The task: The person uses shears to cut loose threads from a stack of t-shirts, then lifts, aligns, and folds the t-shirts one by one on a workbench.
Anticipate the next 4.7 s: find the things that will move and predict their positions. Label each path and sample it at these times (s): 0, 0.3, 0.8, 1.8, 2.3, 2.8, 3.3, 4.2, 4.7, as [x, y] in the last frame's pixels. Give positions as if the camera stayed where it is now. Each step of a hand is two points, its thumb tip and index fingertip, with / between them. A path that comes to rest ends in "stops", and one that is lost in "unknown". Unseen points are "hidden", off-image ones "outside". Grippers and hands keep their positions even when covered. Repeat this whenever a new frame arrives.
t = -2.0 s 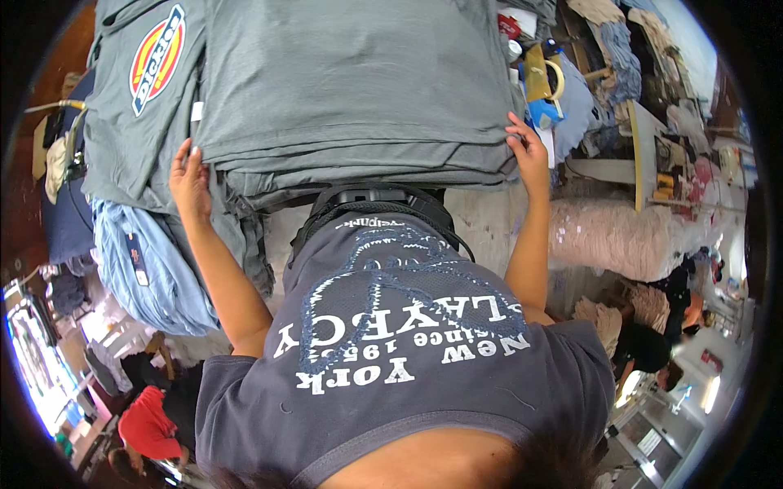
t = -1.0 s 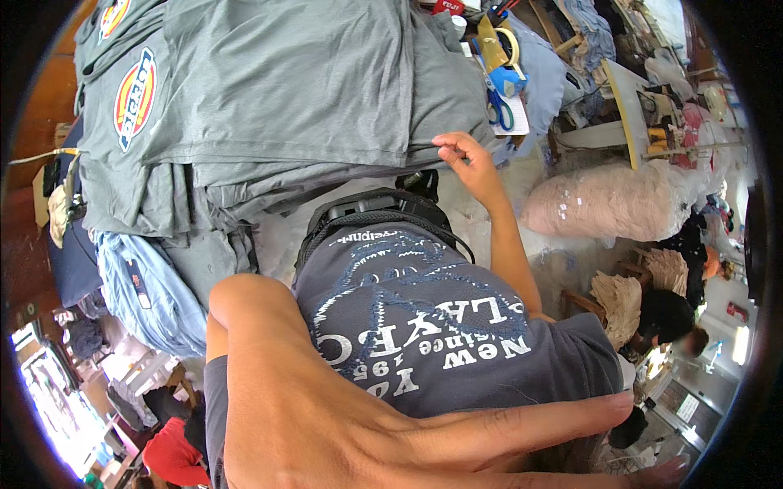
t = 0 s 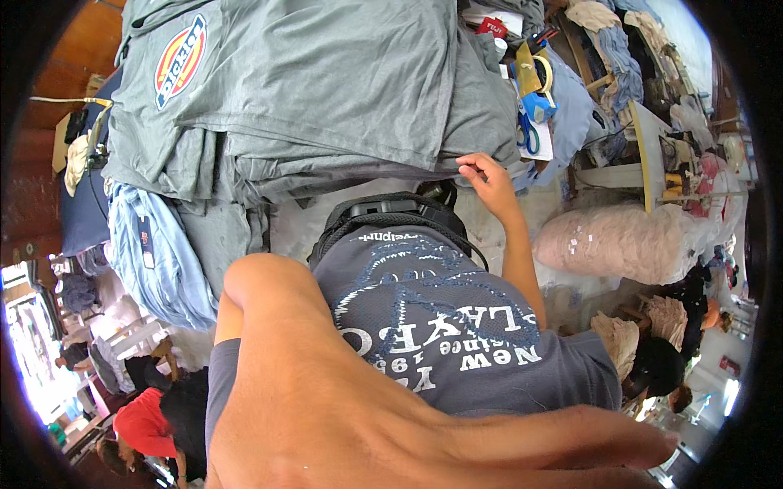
gray-green t-shirt: [333, 67] [333, 67] [333, 67] [333, 67] [333, 67] [333, 67] [342, 80] [349, 61] [360, 67]
right hand: [464, 169]/[464, 162] [464, 171]/[464, 164] [459, 169]/[461, 162] [459, 166]/[460, 162] [455, 165]/[455, 162] [464, 167]/[462, 161] [451, 61]/[461, 63] [492, 77]/[501, 72] [526, 139]/[531, 128]

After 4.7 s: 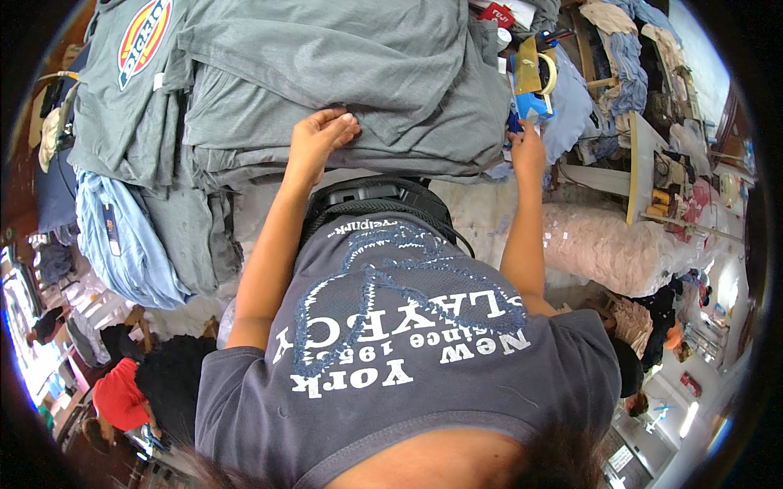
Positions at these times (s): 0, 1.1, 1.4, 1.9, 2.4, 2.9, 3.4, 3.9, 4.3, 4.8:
gray-green t-shirt: [336, 46] [366, 66] [356, 68] [347, 71] [339, 73] [341, 73] [338, 71] [336, 66] [334, 60] [331, 57]
blue-handled shears: [514, 120] [482, 174] [454, 168] [434, 160] [430, 160] [426, 152] [425, 154] [420, 149] [407, 139] [398, 132]
left hand: [348, 115]/[347, 114] [378, 131]/[371, 124] [390, 133]/[380, 128] [384, 135]/[378, 122] [383, 135]/[379, 124] [380, 132]/[370, 117] [366, 124]/[360, 110] [363, 121]/[354, 109] [358, 119]/[351, 103] [349, 115]/[342, 101]
right hand: [514, 136]/[522, 125] [480, 188]/[486, 159] [456, 190]/[460, 163] [432, 191]/[448, 158] [429, 191]/[444, 158] [422, 184]/[437, 149] [425, 186]/[439, 153] [421, 181]/[431, 148] [407, 170]/[421, 132] [398, 166]/[412, 129]

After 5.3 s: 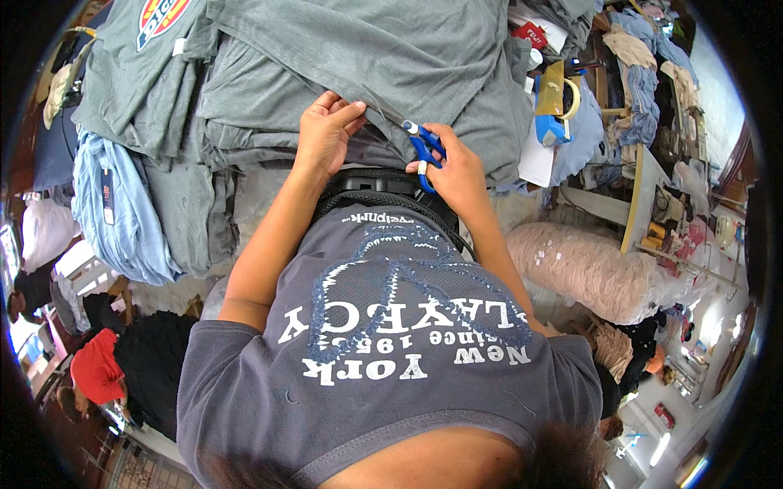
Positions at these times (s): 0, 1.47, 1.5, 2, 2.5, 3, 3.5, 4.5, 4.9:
gray-green t-shirt: [369, 44] [374, 37] [373, 36] [372, 29] stops
blue-handled shears: [416, 132] [410, 118] [418, 117] [398, 109] [383, 109] [385, 115] [379, 109] [357, 87] [357, 87]
left hand: [362, 103]/[357, 89] [322, 73]/[320, 71] [319, 70]/[316, 67] [329, 82]/[325, 72] [337, 90]/[335, 76] [328, 83]/[327, 70] [326, 81]/[324, 71] [312, 76]/[311, 63] [299, 68]/[298, 58]
right hand: [413, 166]/[431, 132] [424, 141]/[430, 112] [428, 140]/[432, 113] [394, 140]/[413, 108] [382, 143]/[399, 108] [384, 151]/[401, 116] [378, 141]/[393, 107] [355, 122]/[374, 86] [357, 121]/[373, 85]

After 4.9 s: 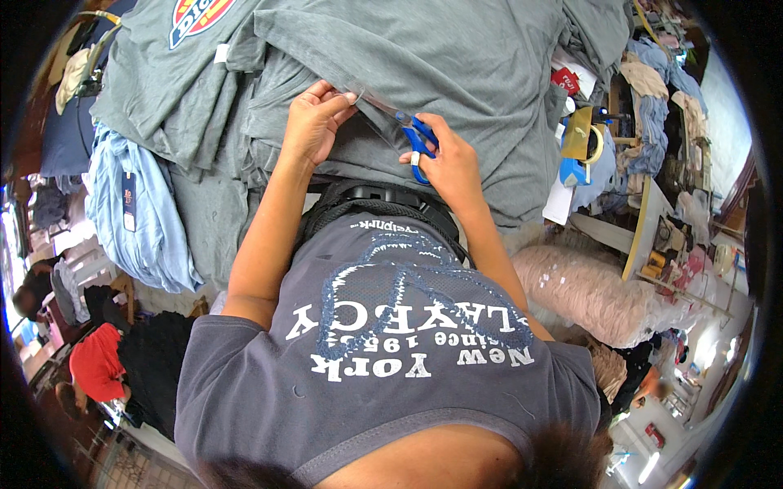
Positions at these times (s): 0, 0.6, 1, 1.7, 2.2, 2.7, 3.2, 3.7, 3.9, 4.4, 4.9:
gray-green t-shirt: [422, 55] [420, 49] [419, 46] [420, 40] [419, 39] [418, 38] [422, 50] [407, 80] stops
blue-handled shears: [409, 122] [403, 115] [396, 107] [386, 99] [376, 92] [368, 86] [393, 96] [489, 158] [493, 171] [467, 164] [471, 159]
left hand: [352, 95]/[350, 83] [347, 90]/[345, 78] [349, 94]/[347, 80] [333, 85]/[331, 69] [323, 80]/[317, 61] [323, 84]/[317, 63] [323, 86]/[320, 75] [424, 229]/[433, 213] [449, 254]/[457, 235] [447, 229]/[450, 214] [370, 202]/[368, 195]
right hand: [406, 156]/[424, 122] [400, 149]/[418, 112] [392, 145]/[411, 105] [385, 136]/[401, 96] [376, 128]/[392, 87] [370, 127]/[384, 82] [383, 141]/[406, 98] [467, 184]/[494, 161] [473, 195]/[498, 171] [456, 190]/[478, 166] [467, 175]/[486, 158]

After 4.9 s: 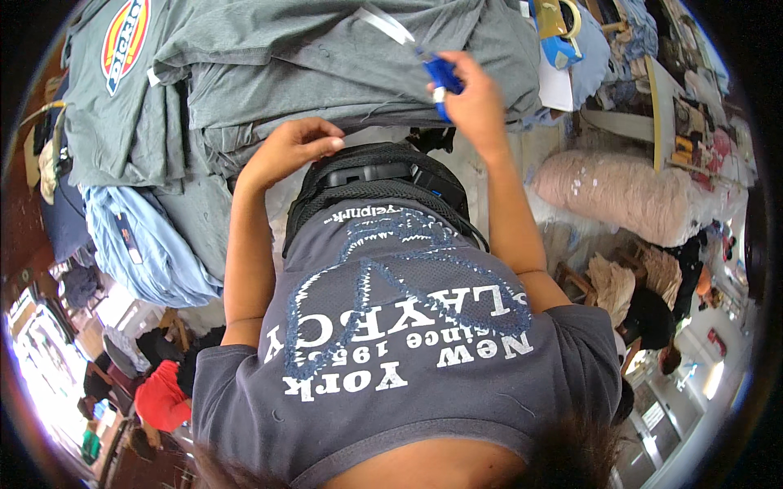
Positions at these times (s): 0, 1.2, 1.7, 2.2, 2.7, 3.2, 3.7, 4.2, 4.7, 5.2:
gray-green t-shirt: [330, 18] [343, 28] [339, 13] [333, 8] [330, 8] [328, 6] [325, 4] [324, 3] stops
blue-handled shears: [432, 64] [561, 90] [360, 90] [338, 82] [337, 85] [326, 84] [312, 82] [297, 81] stops
left hand: [340, 146]/[340, 141] [266, 97]/[268, 99] [283, 91]/[280, 88] [276, 98]/[270, 90] [269, 98]/[264, 86] [267, 100]/[213, 93] [265, 102]/[213, 97] [252, 100]/[206, 95] [239, 101]/[201, 98] [231, 102]/[209, 95]
right hand: [435, 82]/[448, 57] [541, 115]/[562, 99] [370, 118]/[375, 82] [354, 109]/[352, 72] [359, 107]/[350, 77] [342, 115]/[339, 75] [325, 114]/[325, 75] [313, 115]/[312, 71] [312, 110]/[307, 69] [314, 105]/[310, 74]

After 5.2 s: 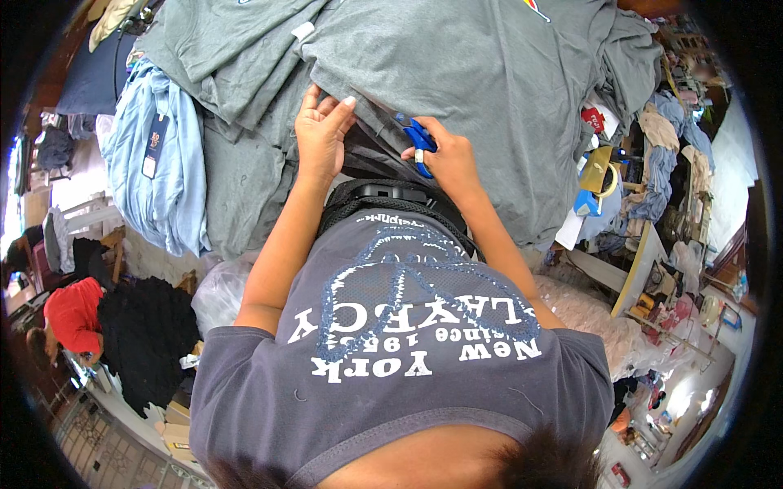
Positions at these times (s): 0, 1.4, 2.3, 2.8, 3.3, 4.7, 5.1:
gray-green t-shirt: [455, 73] [457, 72] [457, 76] [460, 98] [480, 104] [470, 78] [477, 79]
blue-handled shears: [409, 125] [426, 133] [404, 130] [550, 214] [567, 268] [561, 167] [535, 141]
left hand: [353, 102]/[330, 78] [369, 110]/[349, 78] [363, 111]/[340, 79] [342, 102]/[337, 73] [281, 47]/[296, 26] [398, 126]/[415, 113] [374, 94]/[383, 77]
right hand: [407, 151]/[418, 125] [414, 162]/[434, 135] [401, 157]/[415, 126] [529, 208]/[549, 210] [550, 263]/[558, 261] [545, 165]/[554, 162] [521, 147]/[531, 137]

